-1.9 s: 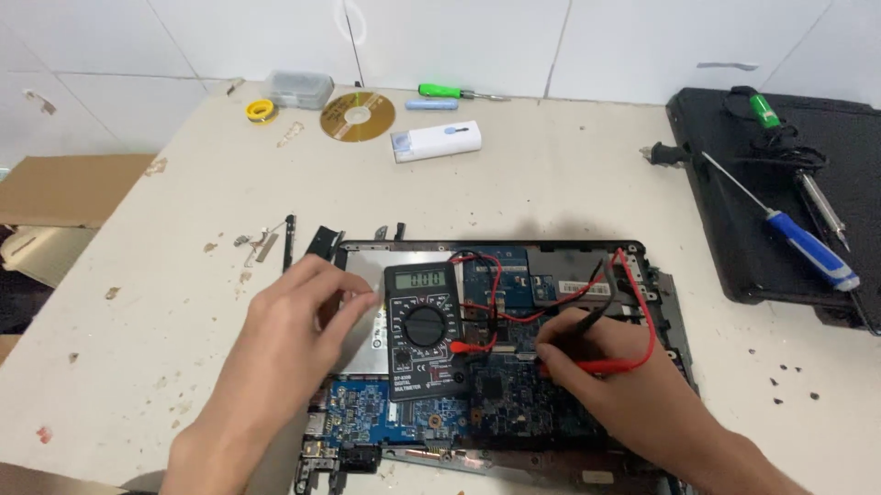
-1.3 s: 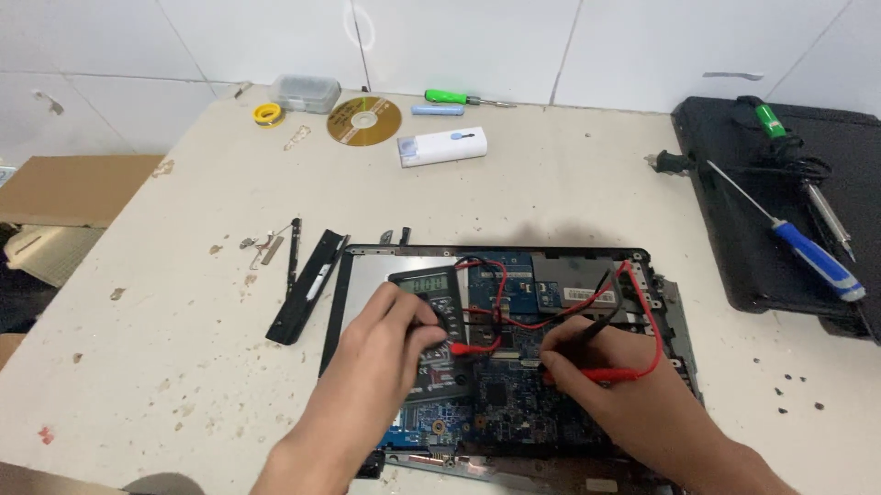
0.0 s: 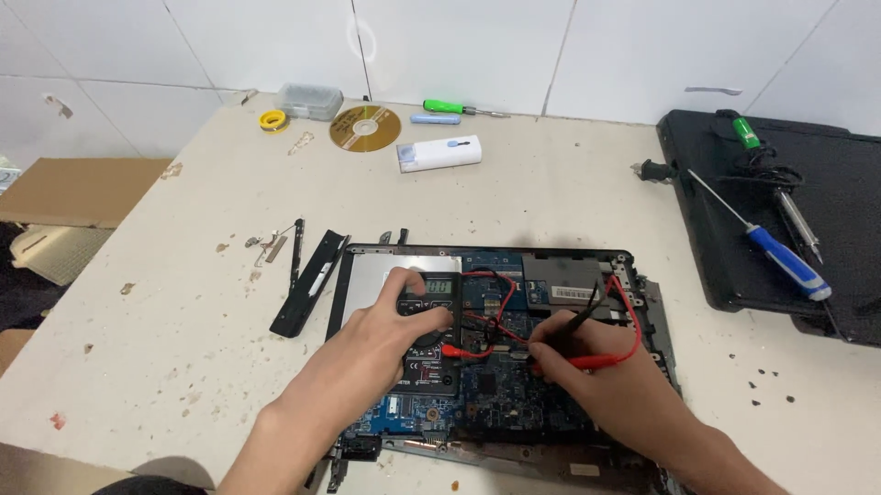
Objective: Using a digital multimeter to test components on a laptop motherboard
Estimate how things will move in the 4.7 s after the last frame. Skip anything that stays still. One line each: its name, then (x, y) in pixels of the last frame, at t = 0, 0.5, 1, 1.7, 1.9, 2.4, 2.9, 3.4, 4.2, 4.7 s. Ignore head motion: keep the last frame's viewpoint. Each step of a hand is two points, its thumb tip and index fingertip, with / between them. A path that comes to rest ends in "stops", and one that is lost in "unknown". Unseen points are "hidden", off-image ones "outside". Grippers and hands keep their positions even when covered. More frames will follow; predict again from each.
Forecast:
black digital multimeter: (427, 334) (434, 356) (437, 356) (429, 338) (430, 337) (430, 341) (429, 341) (428, 340) (424, 329) (424, 329)
red multimeter probe: (580, 363) (582, 360) (581, 364) (581, 363) (580, 364) (580, 366) (579, 367) (578, 370) (589, 372) (594, 387)
black multimeter probe: (564, 330) (568, 328) (567, 333) (567, 330) (567, 330) (567, 331) (566, 332) (566, 334) (576, 337) (608, 421)
left hand: (355, 360)/(440, 339) (389, 360)/(436, 355) (460, 463)/(452, 359) (454, 412)/(433, 335) (452, 411)/(432, 333) (454, 415)/(433, 334) (456, 414)/(433, 336) (456, 412)/(433, 334) (497, 412)/(465, 338) (562, 420)/(583, 383)
right hand: (535, 346)/(538, 356) (538, 346)/(540, 354) (537, 345)/(541, 361) (536, 346)/(536, 356) (535, 349)/(535, 356) (533, 348)/(536, 362) (534, 350)/(539, 366) (535, 352)/(539, 370) (543, 357)/(543, 369) (550, 399)/(544, 387)

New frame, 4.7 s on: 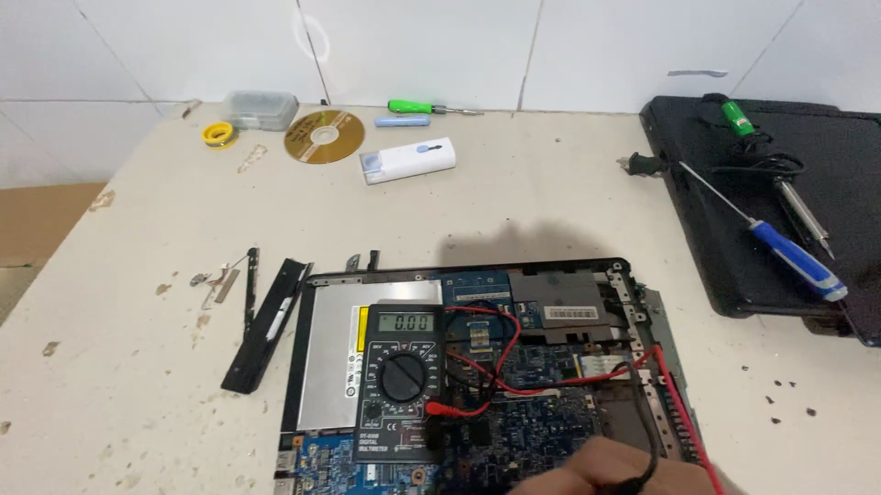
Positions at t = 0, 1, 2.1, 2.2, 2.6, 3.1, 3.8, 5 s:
red multimeter probe: (598, 433) (612, 467) (639, 418) (635, 422) (629, 428) (635, 415) (651, 405) (653, 403)
black multimeter probe: (622, 485) hidden (483, 414) (482, 421) (480, 415) (484, 418) (520, 434) (520, 434)
left hand: (565, 478)/(585, 429) (559, 451)/(548, 452) (501, 424)/(506, 374) (500, 426)/(505, 383) (489, 427)/(506, 393) (494, 434)/(506, 399) (521, 447)/(534, 418) (525, 447)/(524, 424)
right hand: (550, 462)/(542, 443) (559, 475)/(548, 433) (623, 419)/(603, 408) (622, 417)/(601, 415) (611, 438)/(591, 412) (631, 402)/(598, 427) (636, 402)/(631, 408) (639, 399)/(633, 404)

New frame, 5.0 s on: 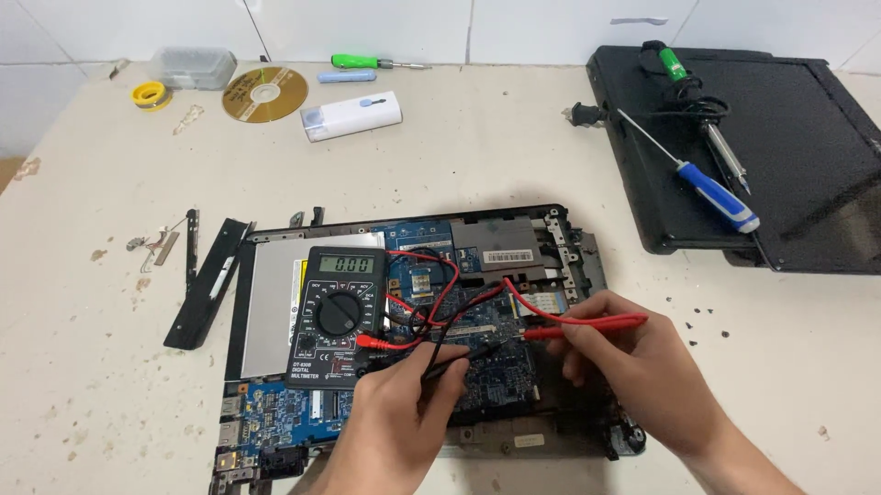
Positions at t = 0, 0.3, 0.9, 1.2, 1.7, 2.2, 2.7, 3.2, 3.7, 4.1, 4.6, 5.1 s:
right hand: (569, 325)/(564, 330) (569, 324)/(564, 330) (567, 326)/(564, 330) (565, 324)/(562, 333) (567, 324)/(561, 331) (568, 323)/(562, 330) (588, 301)/(577, 317) (589, 296)/(578, 327) (581, 301)/(569, 325) stops

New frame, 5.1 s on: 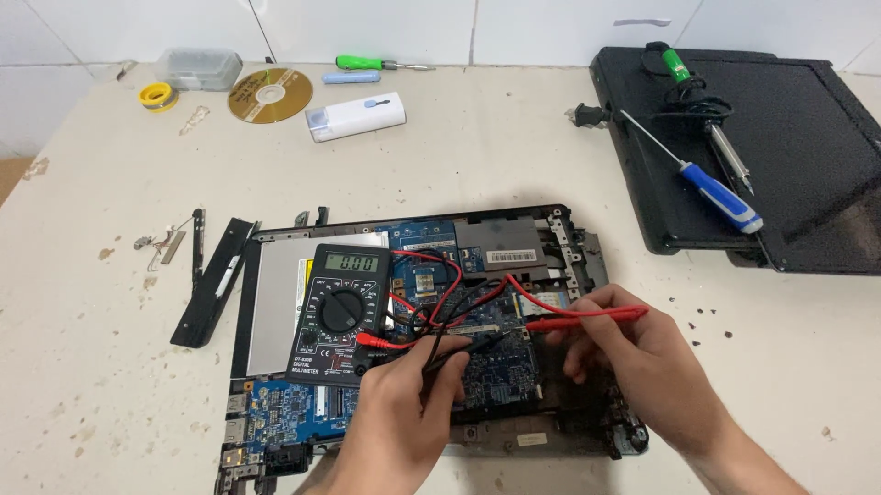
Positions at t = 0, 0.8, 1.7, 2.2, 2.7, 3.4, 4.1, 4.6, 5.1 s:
left hand: (460, 360)/(468, 344) (458, 359)/(469, 345) (453, 350)/(462, 344) (453, 353)/(463, 343) (454, 352)/(465, 344) (456, 360)/(461, 348) (458, 357)/(463, 355) stops

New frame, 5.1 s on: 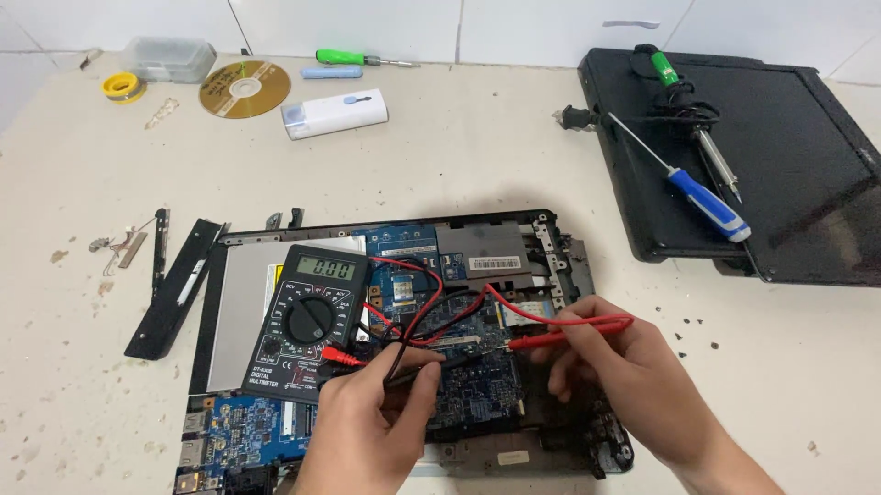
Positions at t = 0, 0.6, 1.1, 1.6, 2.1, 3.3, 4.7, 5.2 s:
red multimeter probe: (567, 334) (566, 336) (566, 338) (564, 338) (561, 339) (551, 335) (546, 346) (548, 344)
left hand: (435, 372)/(441, 373) (437, 372)/(443, 374) (432, 374)/(443, 363) (437, 382)/(442, 376) (430, 377)/(436, 375) (418, 366)/(429, 350) (416, 359)/(425, 360) (416, 361)/(427, 357)
right hand: (562, 315)/(555, 339) (563, 317)/(555, 335) (564, 318)/(554, 337) (560, 318)/(550, 343) (556, 320)/(544, 345) (553, 324)/(530, 331) (546, 332)/(525, 348) (542, 336)/(522, 346)

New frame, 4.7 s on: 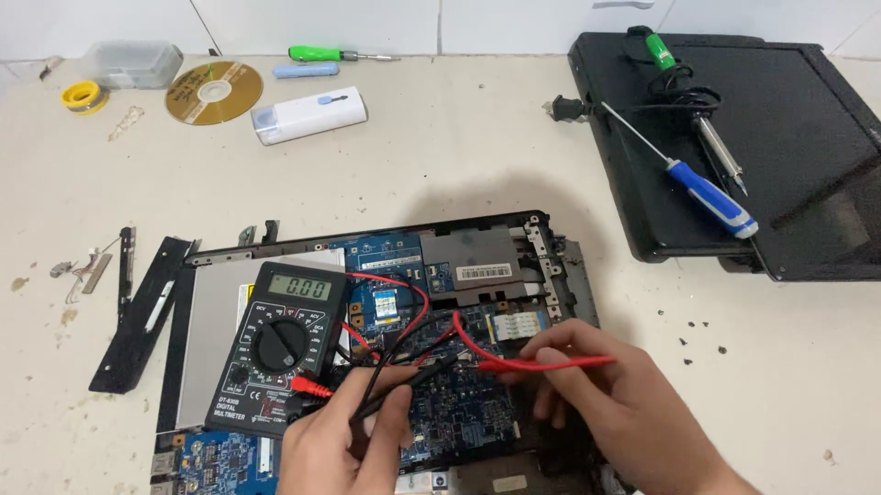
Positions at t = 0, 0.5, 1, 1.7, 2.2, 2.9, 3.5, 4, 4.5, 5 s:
left hand: (403, 386)/(414, 383) (403, 389)/(415, 381) (398, 390)/(408, 368) (403, 393)/(420, 367) (406, 390)/(419, 378) (405, 392)/(410, 398) (409, 396)/(411, 402) (410, 395)/(410, 407) (407, 397)/(409, 401) (411, 400)/(411, 409)
right hand: (543, 349)/(521, 367) (539, 356)/(517, 365) (550, 345)/(533, 359) (530, 373)/(506, 372) (526, 374)/(523, 378) (527, 365)/(510, 368) (545, 355)/(534, 359) stops

